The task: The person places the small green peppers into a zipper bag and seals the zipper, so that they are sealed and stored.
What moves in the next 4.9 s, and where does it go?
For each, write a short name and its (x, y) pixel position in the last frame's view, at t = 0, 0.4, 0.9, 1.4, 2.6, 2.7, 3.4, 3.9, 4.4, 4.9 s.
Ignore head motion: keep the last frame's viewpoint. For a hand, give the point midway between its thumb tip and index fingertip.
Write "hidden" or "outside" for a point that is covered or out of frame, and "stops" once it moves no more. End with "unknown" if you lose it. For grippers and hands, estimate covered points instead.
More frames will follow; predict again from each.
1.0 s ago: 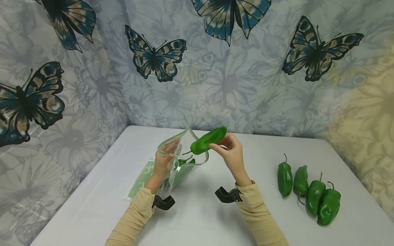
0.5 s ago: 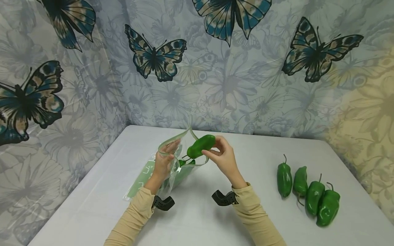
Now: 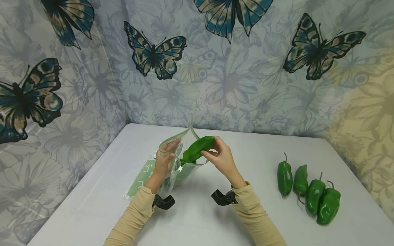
green pepper: (198, 149) (196, 151) (194, 152) (189, 155) (186, 159) (185, 160) (182, 162) (177, 167) (175, 169) (174, 170)
right hand: (209, 146) (206, 148) (205, 149) (205, 148) (204, 153) (203, 154) (199, 156) (196, 162) (192, 166) (189, 167)

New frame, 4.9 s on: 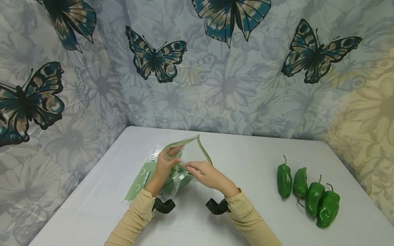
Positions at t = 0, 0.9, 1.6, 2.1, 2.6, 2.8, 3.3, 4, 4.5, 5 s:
left hand: (184, 153) (184, 150) (182, 150) (185, 149) (179, 149) (177, 148) stops
right hand: (189, 169) (193, 165) (213, 159) (238, 158) (274, 144) (288, 144) (300, 150) (297, 160) (293, 168) (291, 169)

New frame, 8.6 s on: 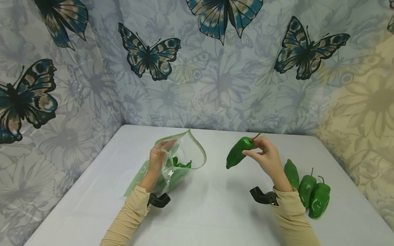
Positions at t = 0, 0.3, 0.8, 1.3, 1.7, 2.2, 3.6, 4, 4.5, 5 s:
green pepper: (239, 152) (235, 152) (228, 147) (217, 142) (215, 142) (201, 149) (188, 158) (186, 160) (185, 161) (184, 163)
right hand: (253, 149) (249, 149) (245, 143) (234, 139) (231, 141) (216, 147) (200, 156) (198, 159) (196, 161) (195, 162)

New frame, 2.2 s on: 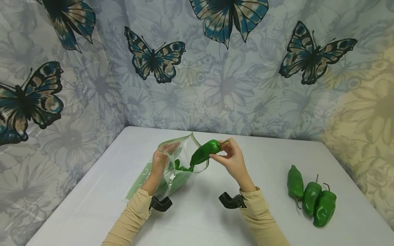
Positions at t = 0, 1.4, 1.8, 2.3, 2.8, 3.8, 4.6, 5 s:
green pepper: (204, 152) (190, 161) (188, 163) (187, 165) (187, 166) (186, 170) (184, 174) (183, 175)
left hand: (174, 148) (177, 149) (178, 150) (179, 151) (181, 152) stops
right hand: (220, 151) (203, 160) (200, 162) (199, 164) (198, 165) (196, 170) (194, 174) (193, 177)

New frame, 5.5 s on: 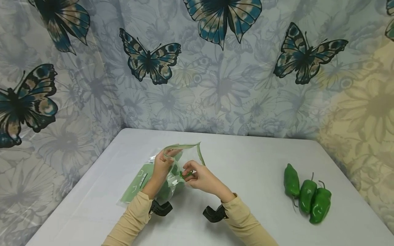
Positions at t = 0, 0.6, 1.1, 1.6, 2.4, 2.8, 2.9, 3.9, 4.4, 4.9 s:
left hand: (180, 153) (178, 153) (179, 153) (177, 152) (174, 150) (172, 149) (172, 149) (175, 148) stops
right hand: (189, 177) (191, 176) (194, 176) (198, 174) (225, 176) (240, 169) (245, 167) (289, 153) (292, 160) (294, 167)

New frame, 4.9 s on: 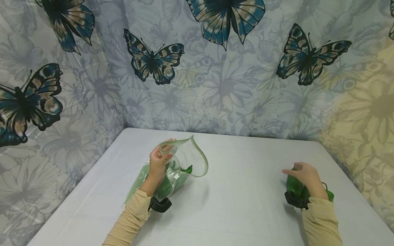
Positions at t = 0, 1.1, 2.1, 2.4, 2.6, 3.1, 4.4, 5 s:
green pepper: (294, 184) (285, 181) (283, 172) (284, 167) (283, 165) (281, 164) (277, 164) (265, 158)
right hand: (296, 168) (291, 181) (293, 166) (295, 161) (294, 159) (292, 162) (289, 164) (281, 161)

